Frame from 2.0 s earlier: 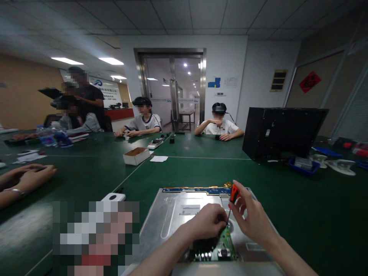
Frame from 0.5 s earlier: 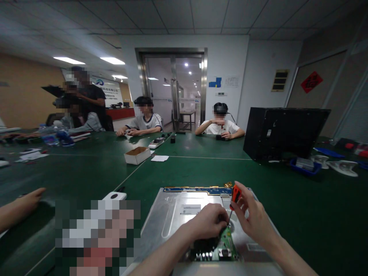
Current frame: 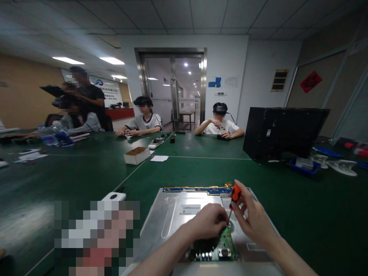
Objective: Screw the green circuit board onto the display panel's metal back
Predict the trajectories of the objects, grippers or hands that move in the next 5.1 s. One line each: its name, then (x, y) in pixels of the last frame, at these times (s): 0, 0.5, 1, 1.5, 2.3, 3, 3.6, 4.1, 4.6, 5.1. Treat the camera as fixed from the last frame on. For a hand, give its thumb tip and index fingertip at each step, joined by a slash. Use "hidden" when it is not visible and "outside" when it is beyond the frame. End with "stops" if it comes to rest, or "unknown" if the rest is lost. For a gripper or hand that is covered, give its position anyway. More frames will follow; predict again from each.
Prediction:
right hand: (234, 203)/(234, 181) (231, 203)/(233, 184) (231, 202)/(233, 185) (234, 201)/(232, 180) (233, 202)/(232, 182) (233, 202)/(232, 182) (232, 204)/(235, 189) (235, 200)/(234, 187) (234, 201)/(241, 190) (237, 200)/(232, 184)

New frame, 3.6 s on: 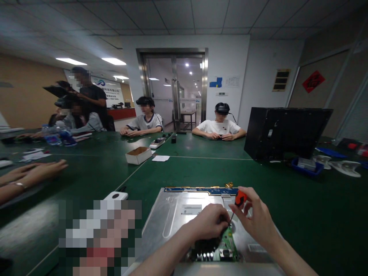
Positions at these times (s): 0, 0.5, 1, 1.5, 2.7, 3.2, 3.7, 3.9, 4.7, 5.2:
right hand: (234, 204)/(237, 190) (237, 200)/(236, 188) (236, 202)/(243, 191) (239, 200)/(234, 184) (234, 200)/(234, 182) (235, 202)/(242, 190) (237, 200)/(235, 185) (237, 200)/(235, 183) (236, 201)/(237, 184) (236, 200)/(238, 185)

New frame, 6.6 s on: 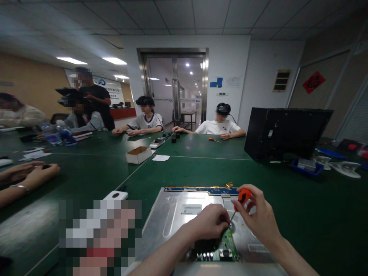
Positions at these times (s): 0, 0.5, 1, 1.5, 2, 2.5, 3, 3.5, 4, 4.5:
orange and black screwdriver: (243, 199) (236, 193) (243, 197) (237, 193) (243, 197) (239, 194) (240, 196) (241, 195) (239, 194) (242, 197)
right hand: (235, 201)/(240, 188) (239, 199)/(235, 183) (236, 199)/(242, 187) (239, 198)/(237, 182) (236, 200)/(241, 187) (240, 198)/(238, 179) (236, 199)/(238, 183) (237, 199)/(240, 182) (238, 198)/(237, 178) (236, 199)/(239, 186)

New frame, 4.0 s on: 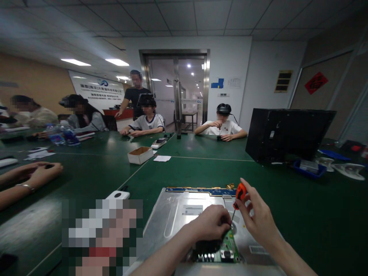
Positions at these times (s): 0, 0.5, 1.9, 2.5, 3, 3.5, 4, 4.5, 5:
right hand: (239, 199)/(239, 179) (237, 200)/(240, 187) (237, 201)/(241, 183) (238, 201)/(241, 181) (238, 200)/(239, 183) stops

